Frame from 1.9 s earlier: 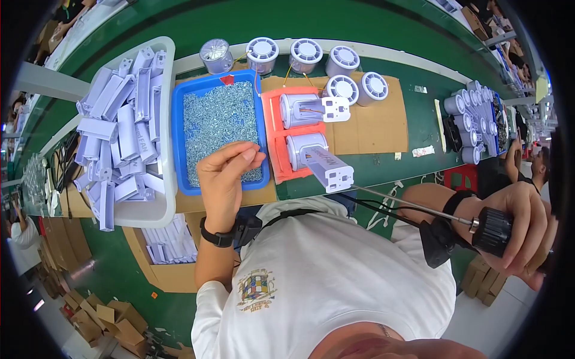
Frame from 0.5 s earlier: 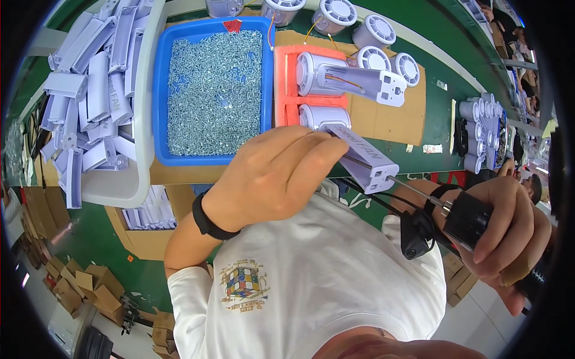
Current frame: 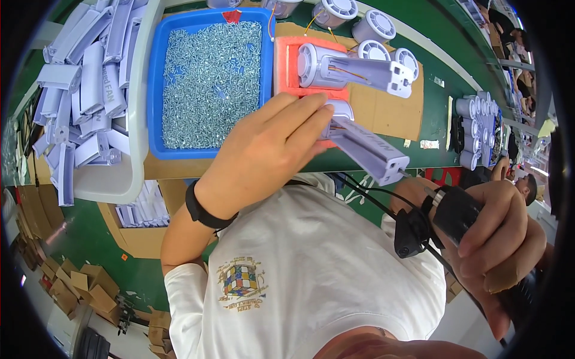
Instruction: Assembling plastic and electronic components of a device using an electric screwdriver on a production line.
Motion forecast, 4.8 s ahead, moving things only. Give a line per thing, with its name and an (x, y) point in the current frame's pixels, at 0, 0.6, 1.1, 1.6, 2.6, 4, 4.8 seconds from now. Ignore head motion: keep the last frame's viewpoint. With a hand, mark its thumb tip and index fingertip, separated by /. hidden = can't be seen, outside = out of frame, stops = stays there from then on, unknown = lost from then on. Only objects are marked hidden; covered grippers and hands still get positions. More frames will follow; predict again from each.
black electric screwdriver: (485, 244) (484, 242) (487, 233) (511, 231) (505, 220) (499, 233) (492, 230)
left hand: (320, 148)/(332, 115) (316, 144)/(325, 114) (320, 146)/(325, 111) (261, 134)/(263, 115) (302, 135)/(315, 121) (317, 147)/(344, 120) (305, 146)/(318, 122)
right hand: (484, 340)/(508, 302) (469, 346)/(511, 290) (479, 333)/(493, 280) (508, 312)/(510, 271) (520, 298)/(516, 266) (498, 316)/(527, 280) (475, 325)/(523, 287)

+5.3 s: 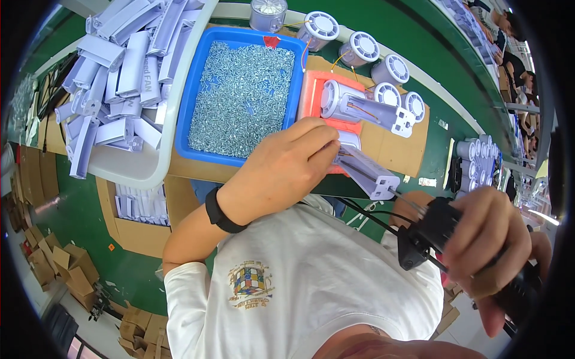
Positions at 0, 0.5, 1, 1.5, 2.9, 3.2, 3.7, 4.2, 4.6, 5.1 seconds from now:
black electric screwdriver: (481, 253) (492, 262) (489, 261) (488, 261) (477, 256) (476, 250) (497, 296) (521, 246) (517, 214) (516, 193)
left hand: (324, 172)/(334, 149) (262, 142)/(265, 138) (316, 149)/(324, 142) (330, 164)/(338, 152) (323, 162)/(330, 144) (324, 163)/(332, 144) (331, 167)/(335, 146) (257, 119)/(256, 115) (263, 114)/(258, 114) (326, 116)/(324, 108)

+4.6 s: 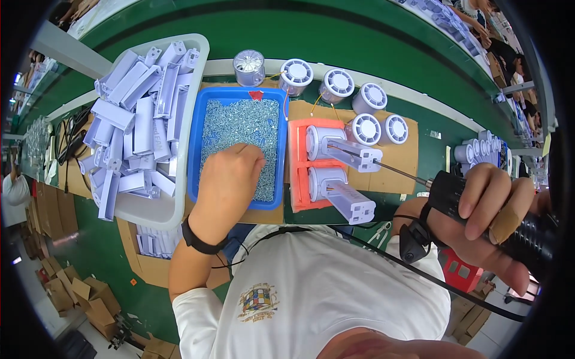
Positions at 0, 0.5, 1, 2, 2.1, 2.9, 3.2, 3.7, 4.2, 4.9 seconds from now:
black electric screwdriver: (494, 220) (490, 199) (484, 192) (485, 211) (486, 217) (467, 205) (467, 195) (473, 189) (507, 219) (502, 111)
left hand: (258, 161)/(254, 162) (310, 157)/(306, 151) (318, 160)/(312, 155) (321, 163)/(326, 138) (321, 163)/(326, 137) (322, 167)/(327, 142) (322, 166)/(326, 142) (322, 165)/(324, 140) (311, 57)/(299, 55) outside

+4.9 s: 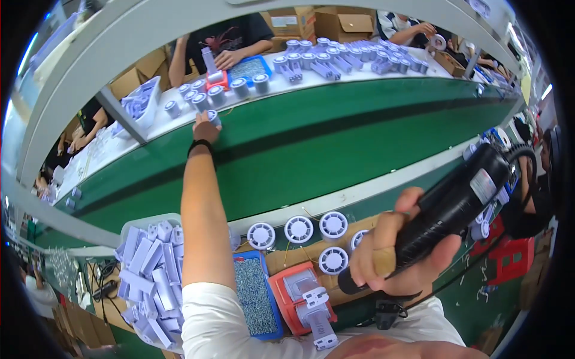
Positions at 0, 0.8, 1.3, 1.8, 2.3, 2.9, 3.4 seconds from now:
black electric screwdriver: (429, 223) (380, 234) (404, 253) (401, 315) (395, 299) (405, 312) (517, 234)
lavender handheld fan with handle: (305, 289) (305, 289) (305, 289) (305, 289) (305, 289) (307, 287) (250, 289)
round lavender fan head with wires: (213, 118) (379, 207) (375, 204) stops
left hand: (215, 125)/(203, 114) (382, 211)/(380, 183) (243, 260)/(241, 256) (251, 306)/(248, 304) (273, 296)/(272, 293) (310, 288)/(308, 269) (270, 284)/(265, 269)
right hand: (468, 244)/(399, 194) (365, 273)/(320, 227) (444, 252)/(366, 200) outside/(428, 296) outside/(427, 295) outside/(441, 317) unknown

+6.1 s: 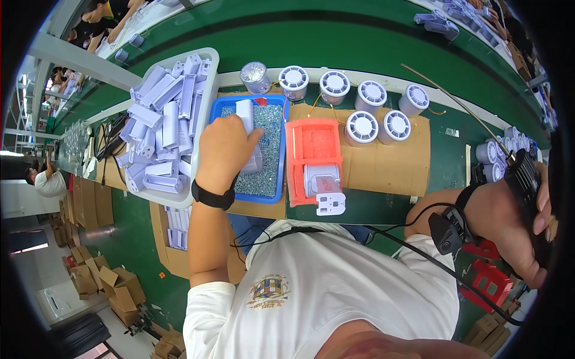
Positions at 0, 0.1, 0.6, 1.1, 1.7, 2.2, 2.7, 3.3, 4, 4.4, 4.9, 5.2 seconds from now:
black electric screwdriver: hidden (535, 206) (531, 207) (530, 207) (532, 235) (520, 219) (489, 169) (473, 150) (447, 154) (434, 161) (426, 156) (419, 139)
lavender handheld fan with handle: (248, 135) (247, 135) (309, 127) (325, 141) stops
left hand: (254, 131)/(234, 130) (252, 133)/(230, 132) (317, 140)/(306, 124) (327, 153)/(319, 142) (260, 170)/(258, 164) (259, 165)/(258, 163) (305, 151)/(296, 150) (316, 152)/(297, 153) (314, 155)/(313, 144) (315, 157)/(317, 137) stops

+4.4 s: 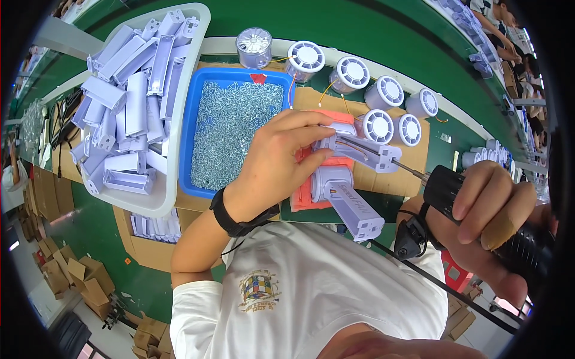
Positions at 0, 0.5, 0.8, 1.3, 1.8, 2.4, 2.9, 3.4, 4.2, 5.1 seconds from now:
black electric screwdriver: (490, 217) (486, 212) (489, 199) (511, 239) (508, 237) (509, 229) (507, 217) (504, 209) (498, 215) (497, 218)
left hand: (322, 154)/(330, 132) (323, 153)/(331, 133) (322, 152)/(329, 132) (274, 156)/(277, 146) (255, 162)/(254, 160) (262, 164)/(260, 159) (325, 152)/(321, 145) (325, 154)/(324, 142) (322, 158)/(328, 138) (319, 153)/(331, 140)

